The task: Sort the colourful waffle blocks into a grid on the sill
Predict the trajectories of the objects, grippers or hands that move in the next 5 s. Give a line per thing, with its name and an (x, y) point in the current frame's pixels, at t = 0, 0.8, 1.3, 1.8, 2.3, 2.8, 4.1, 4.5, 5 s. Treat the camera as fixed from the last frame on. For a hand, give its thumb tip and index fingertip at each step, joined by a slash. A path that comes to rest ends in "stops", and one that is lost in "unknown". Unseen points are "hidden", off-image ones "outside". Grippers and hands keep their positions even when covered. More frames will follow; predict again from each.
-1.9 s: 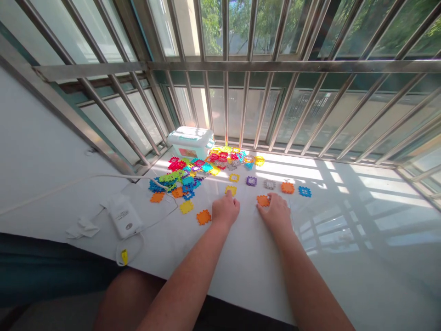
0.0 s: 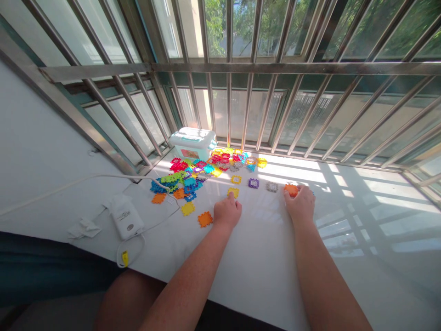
blue waffle block: hidden hidden hidden hidden hidden hidden hidden (195, 193) (202, 200)
left hand: (236, 203)/(232, 199) (235, 202)/(232, 197) (228, 195)/(230, 190) (202, 179)/(203, 180) (254, 203)/(254, 205) (234, 209)/(235, 202) (195, 198)/(196, 194) (192, 197)/(197, 193) (205, 202)/(202, 196)
right hand: (287, 191)/(296, 188) (266, 206)/(268, 213) stops

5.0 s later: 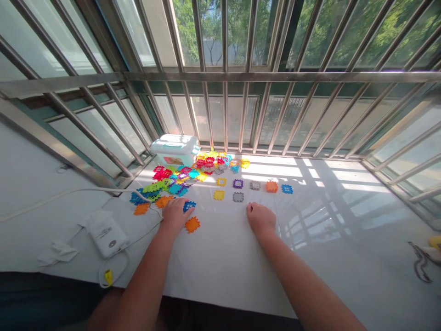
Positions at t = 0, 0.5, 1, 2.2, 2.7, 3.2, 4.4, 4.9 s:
orange waffle block: (192, 224) (192, 224) (192, 224) (192, 224) (192, 224) (192, 224) (208, 221) (243, 219)
blue waffle block: (189, 206) (213, 206) (260, 200) (262, 196) (288, 187) stops
left hand: (192, 207)/(189, 202) (214, 204)/(214, 200) (251, 199)/(253, 197) (205, 195)/(204, 199) (206, 195)/(204, 199) (206, 194)/(205, 198) (208, 235)/(212, 223) (202, 202)/(203, 206)
right hand: (251, 204)/(252, 212) (251, 204)/(251, 211) (254, 217)/(255, 225) (263, 201)/(268, 198) (287, 190)/(296, 189) (287, 191)/(295, 190) (264, 209)/(267, 210) (245, 224)/(245, 219)

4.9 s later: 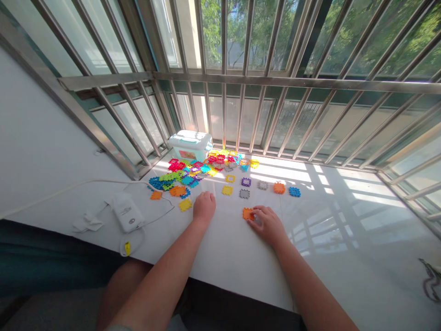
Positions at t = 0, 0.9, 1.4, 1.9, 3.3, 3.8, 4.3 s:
orange waffle block: (248, 213) (257, 207) (279, 186) stops
left hand: (211, 195)/(211, 199) (213, 196)/(212, 199) (213, 196)/(212, 199) (213, 196)/(212, 199) (213, 196)/(212, 199) (211, 193)/(201, 183) (210, 190)/(204, 186)
right hand: (250, 220)/(250, 215) (255, 212)/(262, 201) (280, 189)/(290, 181) (279, 190)/(289, 182) (279, 191)/(287, 183) stops

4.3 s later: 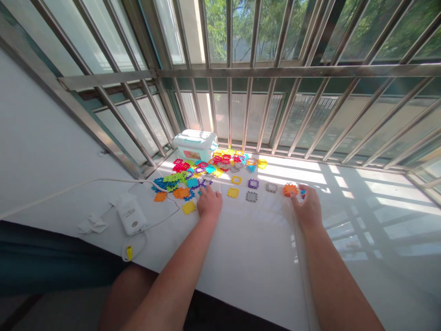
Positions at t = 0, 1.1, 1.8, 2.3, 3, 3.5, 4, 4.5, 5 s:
purple waffle frame block: (205, 183) (215, 186) (210, 185) stops
turquoise waffle block: hidden hidden (217, 197) (236, 213) (269, 198) stops
left hand: (216, 192)/(209, 188) (215, 193)/(215, 189) (217, 196)/(215, 198) (220, 199)/(220, 205) stops
right hand: (293, 194)/(298, 187) (292, 195)/(295, 189) (289, 194)/(291, 188) (235, 225)/(235, 222) (270, 206)/(267, 202) (250, 213)/(248, 202) (261, 207)/(263, 206) (243, 218)/(249, 226) (247, 213)/(250, 221)

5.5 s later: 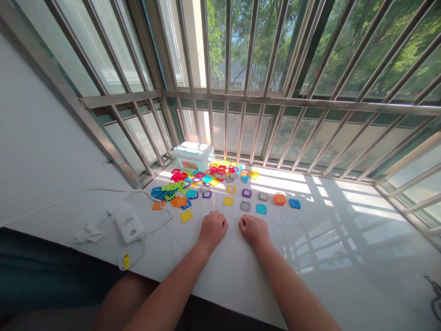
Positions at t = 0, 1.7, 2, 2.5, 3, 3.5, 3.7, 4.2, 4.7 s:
lime green waffle block: hidden hidden hidden (217, 218) (224, 218) (232, 222) (236, 221) (277, 223) (277, 215)
right hand: (242, 219)/(244, 226) (243, 219)/(245, 226) (243, 219)/(244, 226) (243, 219)/(245, 225) (241, 220)/(244, 224) (243, 228)/(235, 223) (245, 228)/(239, 225) (273, 224)/(275, 226) (278, 221)/(277, 219)

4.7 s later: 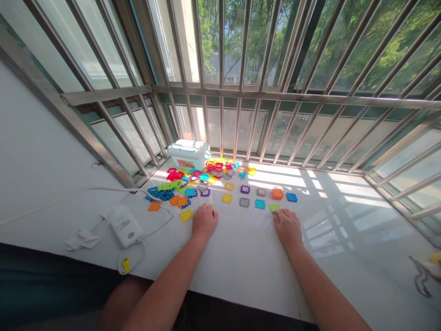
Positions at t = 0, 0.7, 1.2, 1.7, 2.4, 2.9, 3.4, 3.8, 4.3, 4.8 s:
turquoise waffle block: (205, 177) (205, 177) (205, 177) (205, 177) (205, 178) (231, 198) (261, 221) stops
yellow waffle block: (186, 215) (186, 215) (186, 215) (186, 215) (186, 215) (186, 215) (186, 215) (186, 215) (211, 199) (210, 200)
left hand: (212, 211)/(212, 213) (212, 211)/(212, 214) (213, 209)/(212, 203) (210, 188)/(207, 186) (212, 191)/(210, 187) (216, 186)/(211, 185) (267, 243)/(265, 230) (217, 220)/(213, 213) (217, 214)/(213, 203) (213, 209)/(212, 216)
right hand: (276, 214)/(275, 213) (272, 216)/(275, 225) stops

